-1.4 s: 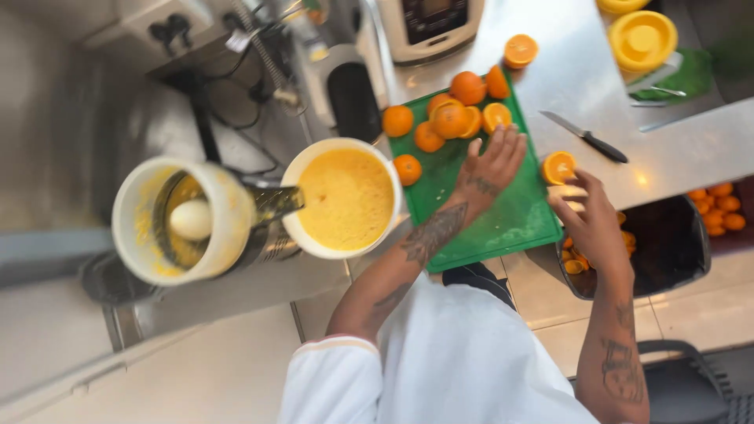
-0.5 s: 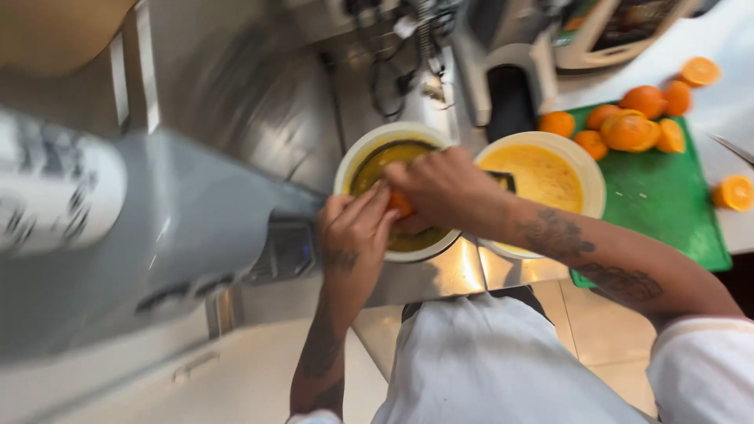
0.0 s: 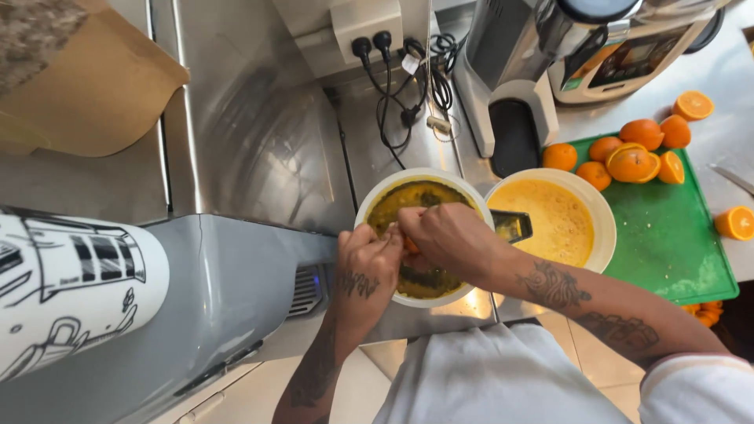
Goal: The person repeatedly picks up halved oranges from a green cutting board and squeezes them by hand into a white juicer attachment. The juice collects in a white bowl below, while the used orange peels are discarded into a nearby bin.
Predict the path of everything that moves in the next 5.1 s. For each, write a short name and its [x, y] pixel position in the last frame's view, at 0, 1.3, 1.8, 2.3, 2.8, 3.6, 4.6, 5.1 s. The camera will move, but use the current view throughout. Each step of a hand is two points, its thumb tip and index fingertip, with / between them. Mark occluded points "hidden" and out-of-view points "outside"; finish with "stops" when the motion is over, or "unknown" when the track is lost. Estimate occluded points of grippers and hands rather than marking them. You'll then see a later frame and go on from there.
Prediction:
orange half: [409, 243] outside hidden hidden hidden hidden hidden hidden
orange half: [630, 163] [630, 163] [632, 157] [613, 125] [553, 163] [403, 250] [404, 250] [392, 361]
left hand: [404, 247]/[404, 235] [725, 323]/[751, 271] [632, 330]/[646, 316] [469, 357]/[491, 349] [401, 331]/[387, 313] [402, 248]/[399, 243] [411, 247]/[404, 244] [395, 373]/[394, 360]
right hand: [408, 264]/[421, 218] outside [623, 174]/[650, 151] [600, 131]/[610, 125] [536, 199]/[527, 147] [416, 245]/[429, 235] [427, 238]/[433, 231] [450, 258]/[458, 223]

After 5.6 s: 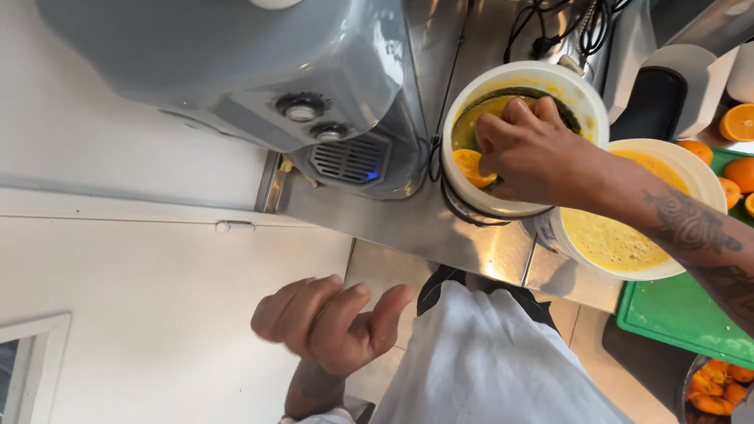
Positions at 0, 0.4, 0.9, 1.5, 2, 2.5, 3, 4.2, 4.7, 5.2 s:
orange half: [472, 166] [468, 160] [504, 123] [652, 144] outside outside hidden hidden hidden hidden
orange half: [729, 192] [729, 192] [729, 192] [729, 192] [729, 192] [729, 192] [713, 197] [505, 152] [510, 148] [591, 165]
left hand: [409, 291]/[358, 290] [377, 283]/[328, 285] [500, 199]/[459, 144] [621, 186]/[608, 129] outside outside [743, 369]/[738, 318] [516, 159]/[481, 149] [511, 152]/[485, 149] [605, 165]/[605, 141]
right hand: [499, 189]/[497, 171] [485, 179]/[485, 172] [580, 144]/[562, 124] [722, 208]/[682, 188] outside outside [722, 211]/[721, 182] [503, 162]/[528, 133] [504, 160]/[534, 137] [584, 190]/[618, 143]

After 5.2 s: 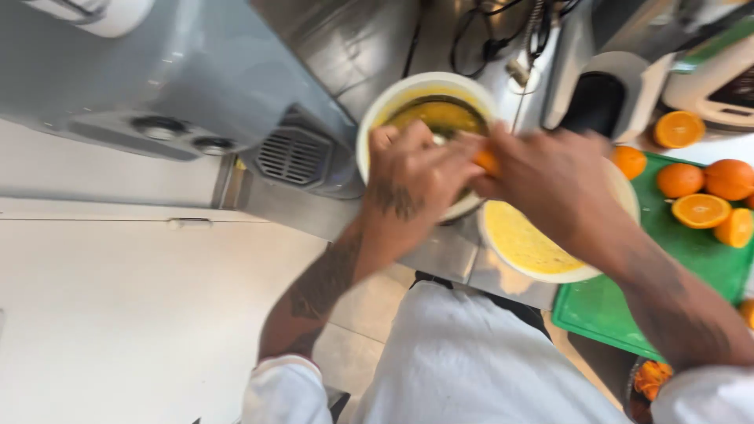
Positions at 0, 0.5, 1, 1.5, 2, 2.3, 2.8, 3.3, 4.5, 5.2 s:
orange half: [487, 160] outside hidden hidden hidden hidden hidden hidden hidden hidden
orange half: [627, 215] [627, 215] [551, 187] [431, 142] [397, 134] [400, 134] [405, 132] [643, 198] hidden hidden
orange half: [627, 163] [627, 163] [627, 163] [627, 163] [627, 163] [627, 163] [627, 163] [627, 163] [628, 124] [407, 144]
left hand: [488, 161]/[485, 137] [625, 300]/[549, 211] [414, 289]/[370, 260] [390, 176]/[383, 145] [401, 137]/[391, 147] [417, 154]/[395, 154] [401, 132]/[395, 151] [501, 186]/[491, 127] [353, 201]/[334, 171] [396, 128]/[390, 140]
right hand: [489, 184]/[520, 138] outside [609, 215]/[611, 209] [437, 174]/[463, 107] [416, 159]/[435, 119] [423, 148]/[441, 125] [430, 147]/[451, 133] [603, 230]/[669, 212] [584, 151]/[595, 132] [408, 170]/[431, 124]

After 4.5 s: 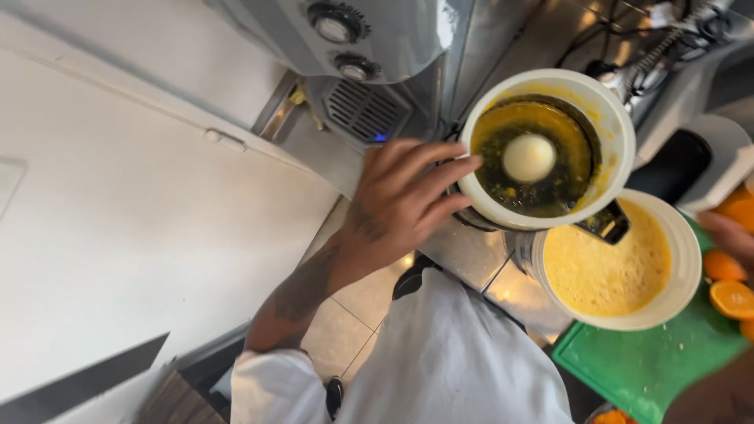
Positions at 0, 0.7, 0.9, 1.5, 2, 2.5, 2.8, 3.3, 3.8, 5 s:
orange half: [737, 212] [523, 156] [523, 152] [517, 163] [581, 164] outside hidden hidden hidden hidden
orange half: [745, 220] [745, 220] [745, 220] [745, 220] [745, 220] [745, 220] [745, 220] outside [548, 150] [504, 155]
left hand: [474, 199]/[477, 163] [521, 137]/[506, 146] [510, 145]/[497, 151] [513, 132]/[499, 143] [561, 175]/[573, 159] [615, 196]/[644, 130] [669, 182]/[708, 119] [572, 177]/[612, 123] [539, 136]/[577, 105] [516, 135]/[538, 126]
right hand: [675, 222]/[693, 207] [505, 181]/[551, 144] [510, 176]/[553, 146] [503, 189]/[555, 141] [561, 188]/[622, 167] outside outside outside [522, 184]/[570, 142] [477, 166]/[540, 148]

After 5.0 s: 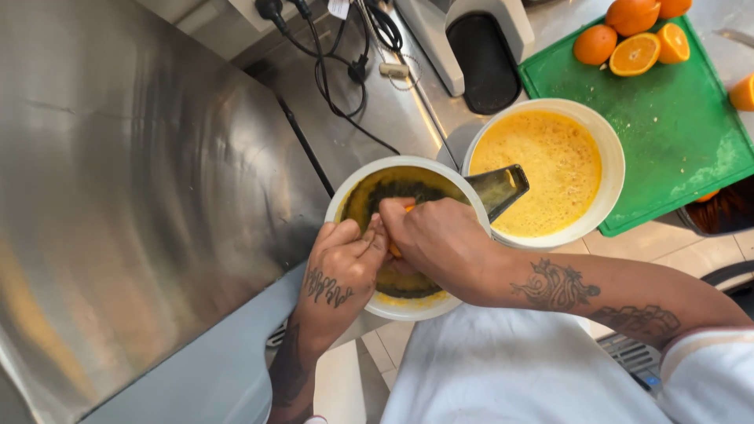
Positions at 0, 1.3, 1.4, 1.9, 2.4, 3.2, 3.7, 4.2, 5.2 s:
orange half: [399, 233] outside hidden hidden hidden hidden hidden hidden hidden
orange half: [635, 54] [630, 58] [628, 63] outside [405, 263] [411, 238] [393, 241] hidden hidden
orange half: [743, 93] [743, 93] [743, 93] [743, 93] [743, 93] [743, 93] [743, 93] [743, 93] [486, 215]
left hand: [389, 248]/[391, 225] [667, 70]/[615, 72] [669, 53]/[607, 61] outside [415, 309]/[398, 291] [396, 241]/[385, 250] [395, 261]/[386, 262] [730, 135]/outside [511, 325]/[510, 296]
right hand: [397, 264]/[411, 205] outside outside outside [423, 289]/[405, 231] [409, 241]/[416, 224] [401, 246]/[419, 226] unknown

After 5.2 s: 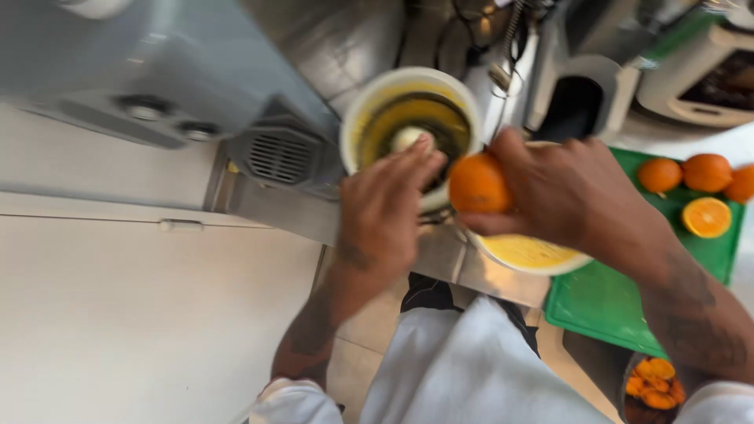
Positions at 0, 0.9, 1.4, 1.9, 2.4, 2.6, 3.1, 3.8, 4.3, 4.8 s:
orange half: [479, 185] [436, 167] [430, 161] outside hidden hidden hidden hidden hidden hidden
orange half: [706, 217] [706, 217] [706, 217] [706, 217] [706, 215] outside [437, 145] [407, 149] [412, 143] [539, 167]
left hand: [437, 192]/[454, 156] [393, 110]/[387, 126] [400, 120]/[390, 131] [658, 243]/[673, 160] [717, 235]/[727, 197] outside [410, 160]/[407, 121] [388, 119]/[387, 128] [395, 115]/[385, 132] [533, 180]/[546, 142]
right hand: [471, 215]/[514, 158] [402, 160]/[430, 132] [401, 153]/[435, 133] outside outside outside [428, 176]/[454, 121] [413, 143]/[421, 123] [412, 138]/[430, 131] [525, 193]/[577, 181]

